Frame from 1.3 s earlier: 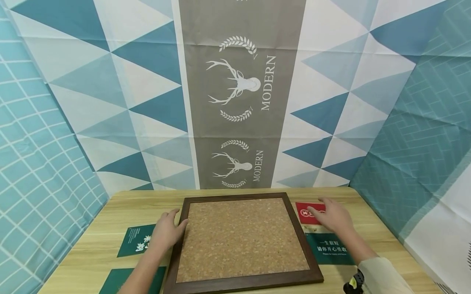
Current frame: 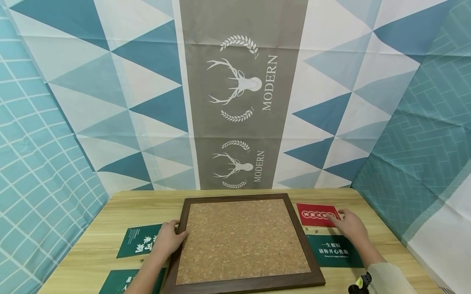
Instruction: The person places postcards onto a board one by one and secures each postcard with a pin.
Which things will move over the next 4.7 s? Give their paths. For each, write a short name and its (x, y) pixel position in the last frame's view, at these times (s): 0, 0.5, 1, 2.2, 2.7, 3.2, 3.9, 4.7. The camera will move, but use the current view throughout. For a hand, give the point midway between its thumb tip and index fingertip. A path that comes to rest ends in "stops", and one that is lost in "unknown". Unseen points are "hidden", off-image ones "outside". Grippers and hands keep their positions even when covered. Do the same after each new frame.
red postcard: (319, 215) (320, 215) (320, 216) (320, 215) (323, 210) (324, 208) (316, 206) (306, 207)
right hand: (333, 215) (337, 220) (336, 226) (340, 220) (345, 212) (344, 210) (333, 207) (323, 206)

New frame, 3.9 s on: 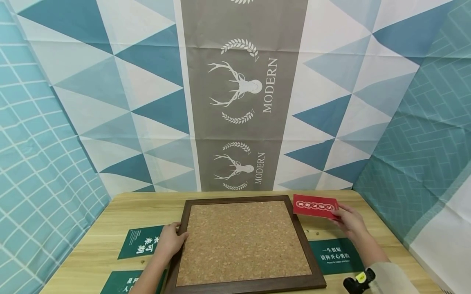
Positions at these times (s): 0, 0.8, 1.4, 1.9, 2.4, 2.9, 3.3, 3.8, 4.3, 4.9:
red postcard: (316, 207) (306, 206) (296, 206) (290, 205) (285, 206) (279, 207) (274, 207) (270, 207) (264, 208) (256, 209)
right hand: (334, 209) (324, 208) (315, 208) (308, 207) (302, 206) (297, 207) (291, 207) (288, 207) (281, 208) (273, 208)

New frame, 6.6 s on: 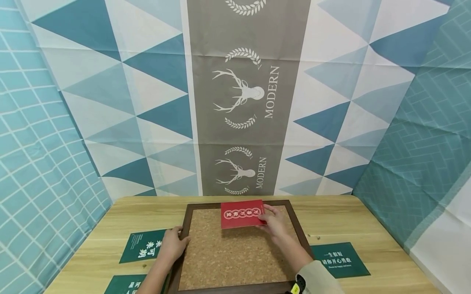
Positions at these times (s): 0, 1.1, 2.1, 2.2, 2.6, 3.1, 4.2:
red postcard: (243, 214) (233, 216) (225, 219) (224, 219) (221, 220) (218, 221) (216, 221)
right hand: (257, 213) (247, 215) (237, 218) (237, 218) (234, 219) stops

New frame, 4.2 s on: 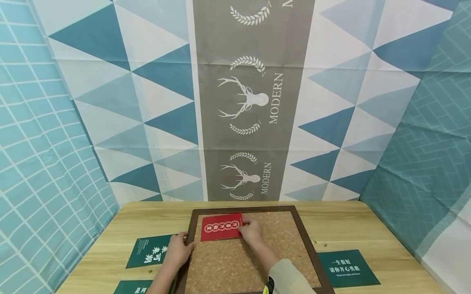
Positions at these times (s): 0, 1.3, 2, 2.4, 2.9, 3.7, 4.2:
right hand: (236, 227) (245, 222) (260, 217) (272, 215) (285, 218) (308, 224) (319, 230)

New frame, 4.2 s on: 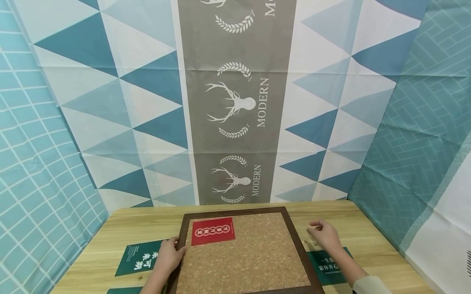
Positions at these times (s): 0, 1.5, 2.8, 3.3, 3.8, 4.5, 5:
small metal push pin: hidden (314, 242) (310, 237) (299, 232) (286, 228) (267, 228) (257, 228)
left hand: (175, 246) (176, 245) (176, 246) (175, 245) (179, 241) (193, 234) (203, 233)
right hand: (307, 229) (311, 247) (308, 240) (298, 234) (284, 232) (263, 231) (253, 231)

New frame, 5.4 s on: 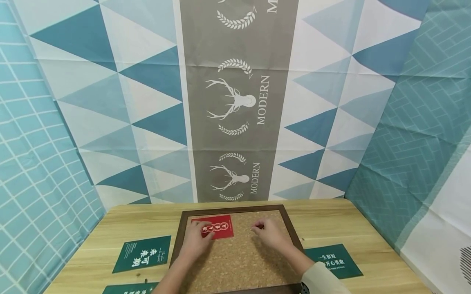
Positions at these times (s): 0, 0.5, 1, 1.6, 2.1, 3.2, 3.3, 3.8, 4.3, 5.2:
small metal push pin: (252, 228) (247, 228) (243, 228) (240, 229) (236, 231) (231, 234) stops
left hand: (208, 231) (213, 232) (216, 233) (215, 236) stops
right hand: (247, 232) (242, 232) (239, 234) (236, 233) (232, 235) stops

